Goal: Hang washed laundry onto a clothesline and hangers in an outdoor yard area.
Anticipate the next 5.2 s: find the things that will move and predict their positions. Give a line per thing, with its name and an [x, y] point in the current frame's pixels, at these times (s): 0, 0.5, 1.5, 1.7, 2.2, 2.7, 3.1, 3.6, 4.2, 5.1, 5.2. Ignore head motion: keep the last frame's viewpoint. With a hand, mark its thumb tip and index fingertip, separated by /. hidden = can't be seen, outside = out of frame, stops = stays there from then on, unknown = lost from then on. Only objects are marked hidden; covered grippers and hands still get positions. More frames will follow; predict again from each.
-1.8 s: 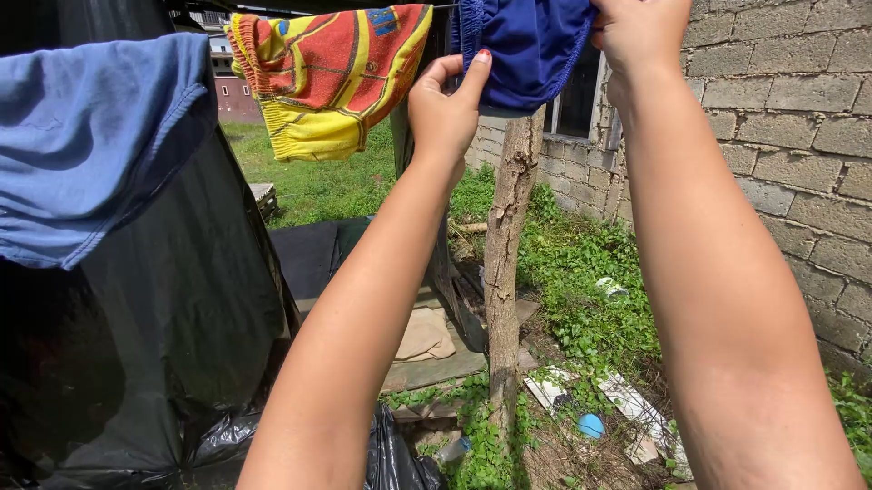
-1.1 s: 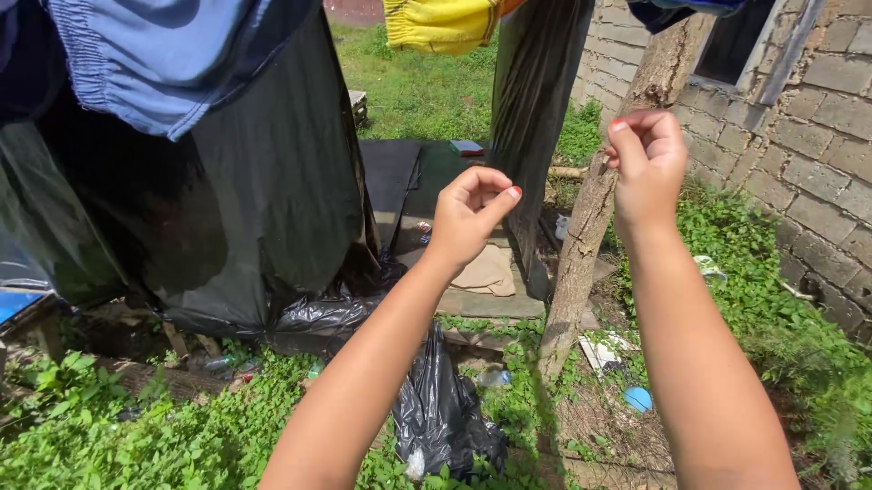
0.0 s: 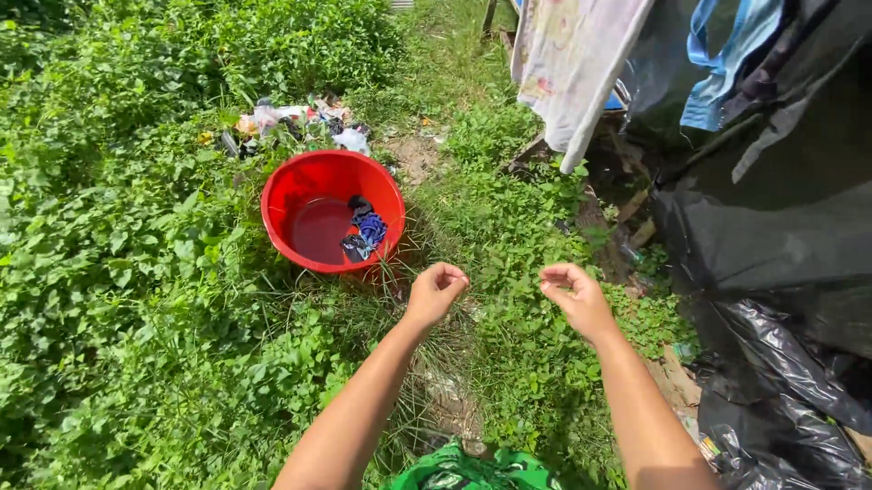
navy briefs: [362, 218] [362, 218] [362, 218] [362, 218] [362, 218] [362, 218] [362, 218] [352, 233] [351, 230] [356, 118] [370, 100]
turquoise patterned briefs: hidden hidden hidden hidden [349, 237] [349, 237] [351, 250] [332, 248] [319, 242] [308, 161] [313, 148]
green patterned briefs: hidden hidden hidden hidden hidden [362, 249] [362, 249] [361, 250] [355, 256] [332, 168] [341, 161]
two-tone blue briefs: [372, 230] [372, 230] [372, 230] [372, 230] [372, 230] [350, 265] [345, 269] [350, 268] [339, 260] [345, 174] hidden
left hand: [466, 281]/[463, 279] [379, 233]/[378, 235] [331, 212]/[330, 215] [334, 221]/[333, 223] [354, 278]/[353, 279] [355, 280]/[352, 282] [355, 281]/[344, 279] [352, 273]/[347, 272] [338, 270]/[331, 266] [332, 175]/[322, 172] [335, 169]/[325, 161]
right hand: [543, 286]/[543, 273] [454, 211]/[452, 205] [387, 178]/[386, 179] [383, 198]/[382, 199] [384, 260]/[382, 257] [367, 288]/[366, 290] [369, 270]/[366, 268] [369, 256]/[364, 248] [365, 261]/[365, 260] [375, 150]/[371, 136] [388, 132]/[387, 117]

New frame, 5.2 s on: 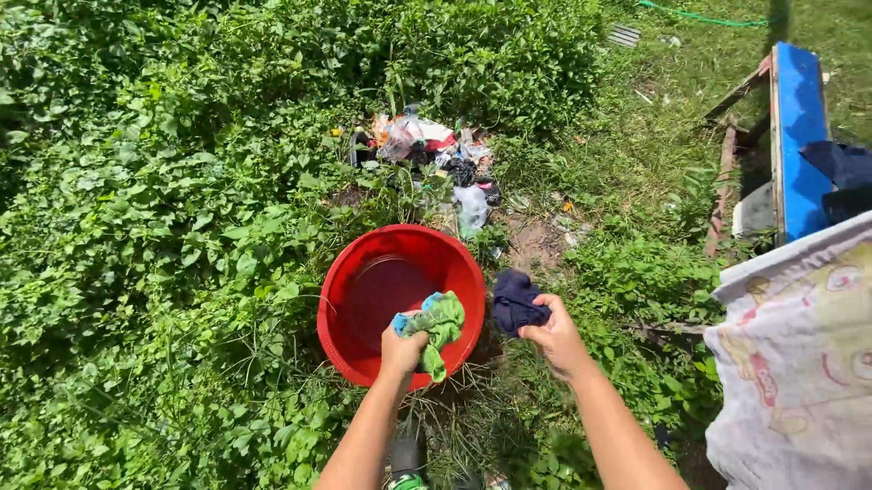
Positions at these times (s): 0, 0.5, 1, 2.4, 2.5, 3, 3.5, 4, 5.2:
navy briefs: [518, 302] [658, 398] outside hidden hidden hidden hidden hidden hidden
turquoise patterned briefs: [403, 323] [532, 358] outside hidden hidden hidden hidden hidden hidden
green patterned briefs: [439, 327] [515, 388] outside hidden hidden hidden hidden hidden hidden
left hand: [424, 334]/[419, 312] [516, 365]/[527, 346] outside unknown
right hand: [520, 335]/[532, 305] [667, 380]/[692, 355] outside unknown

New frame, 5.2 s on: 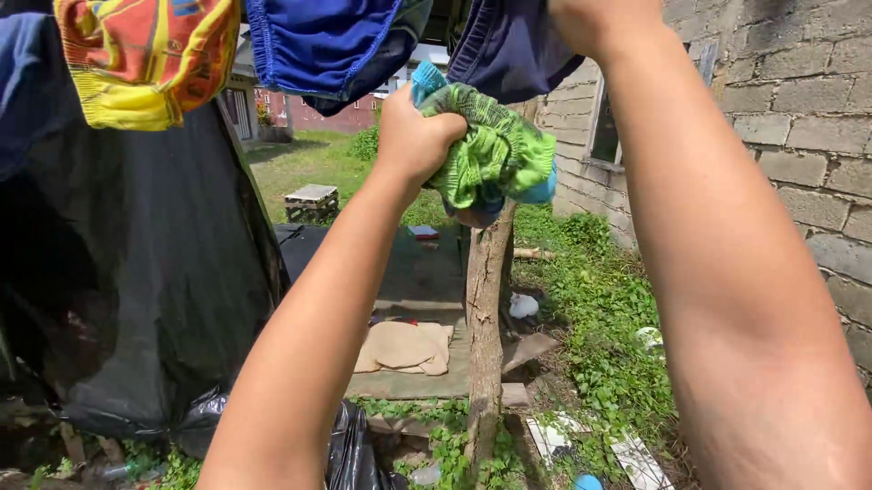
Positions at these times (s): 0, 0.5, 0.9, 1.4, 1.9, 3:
navy briefs: hidden [529, 40] [532, 55] [536, 81] stops
turquoise patterned briefs: [540, 185] [545, 200] [548, 218] [594, 266] [658, 234] [655, 328]
green patterned briefs: [490, 147] [489, 147] [487, 163] [528, 283] [575, 323] [645, 372]
two-tone blue briefs: [476, 212] [476, 228] [480, 244] [527, 348] [561, 378] [645, 427]
left hand: [461, 123]/[459, 103] [458, 126]/[464, 103] [452, 144]/[456, 106] [498, 259]/[520, 229] [556, 307]/[575, 285] [632, 347]/[647, 335]

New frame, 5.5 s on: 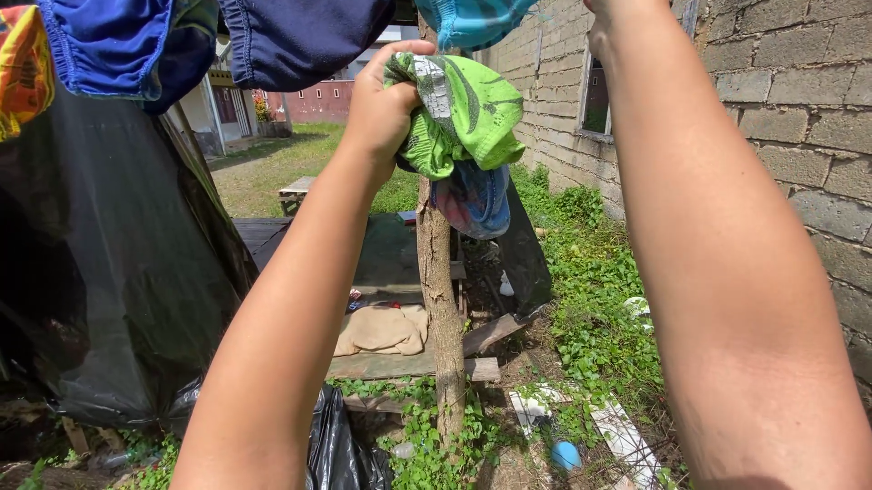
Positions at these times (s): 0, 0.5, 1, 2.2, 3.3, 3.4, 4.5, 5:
green patterned briefs: [461, 114] [480, 239] [517, 276] [588, 329] [670, 336] [671, 347] [843, 80] outside
two-tone blue briefs: [473, 200] [455, 299] [467, 319] [493, 342] [605, 341] [602, 353] [704, 209] [627, 116]
left hand: [427, 86]/[432, 49] [475, 201]/[470, 205] [496, 260]/[488, 240] [543, 295]/[533, 289] [634, 291]/[625, 282] [626, 297]/[624, 295] [734, 116]/[731, 102] outside/[610, 13]

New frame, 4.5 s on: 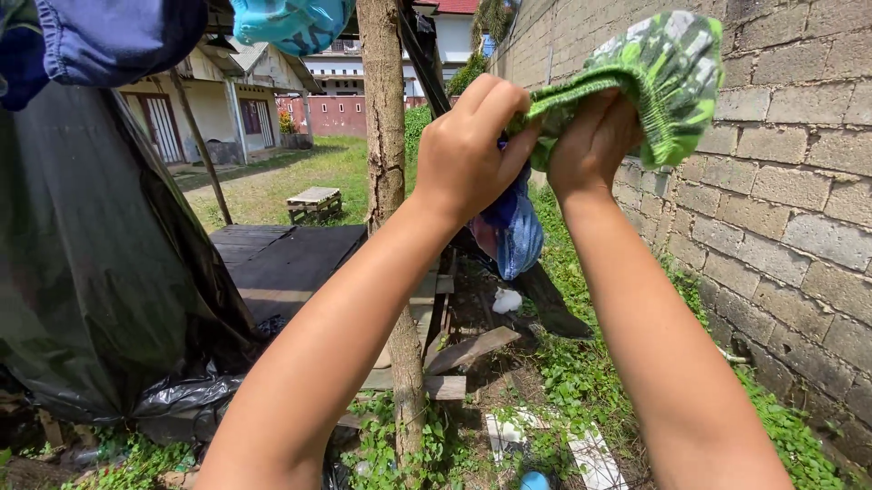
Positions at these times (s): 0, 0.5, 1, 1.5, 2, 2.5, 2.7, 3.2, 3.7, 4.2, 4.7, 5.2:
green patterned briefs: [651, 82] outside outside hidden hidden hidden hidden hidden hidden outside stops
two-tone blue briefs: [508, 225] [471, 124] [433, 108] [493, 284] [505, 318] [486, 372] [479, 357] [514, 359] [557, 288] [648, 116] outside outside
left hand: [532, 120]/[516, 104] outside/[436, 13] outside [490, 241]/[486, 220] [484, 280]/[493, 239] [527, 269]/[516, 262] [520, 260]/[510, 254] [478, 328]/[512, 329] [499, 237]/[480, 244] [607, 78]/[596, 60] outside outside

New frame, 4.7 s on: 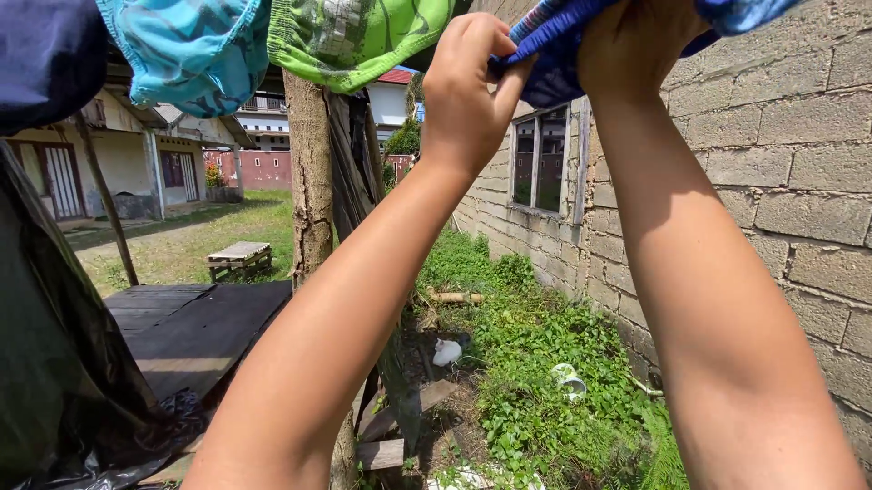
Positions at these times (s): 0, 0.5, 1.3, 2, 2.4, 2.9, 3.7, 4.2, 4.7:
two-tone blue briefs: [572, 48] [526, 68] hidden hidden hidden hidden hidden hidden hidden
left hand: [530, 55]/[507, 46] [474, 51]/[467, 59] outside unknown

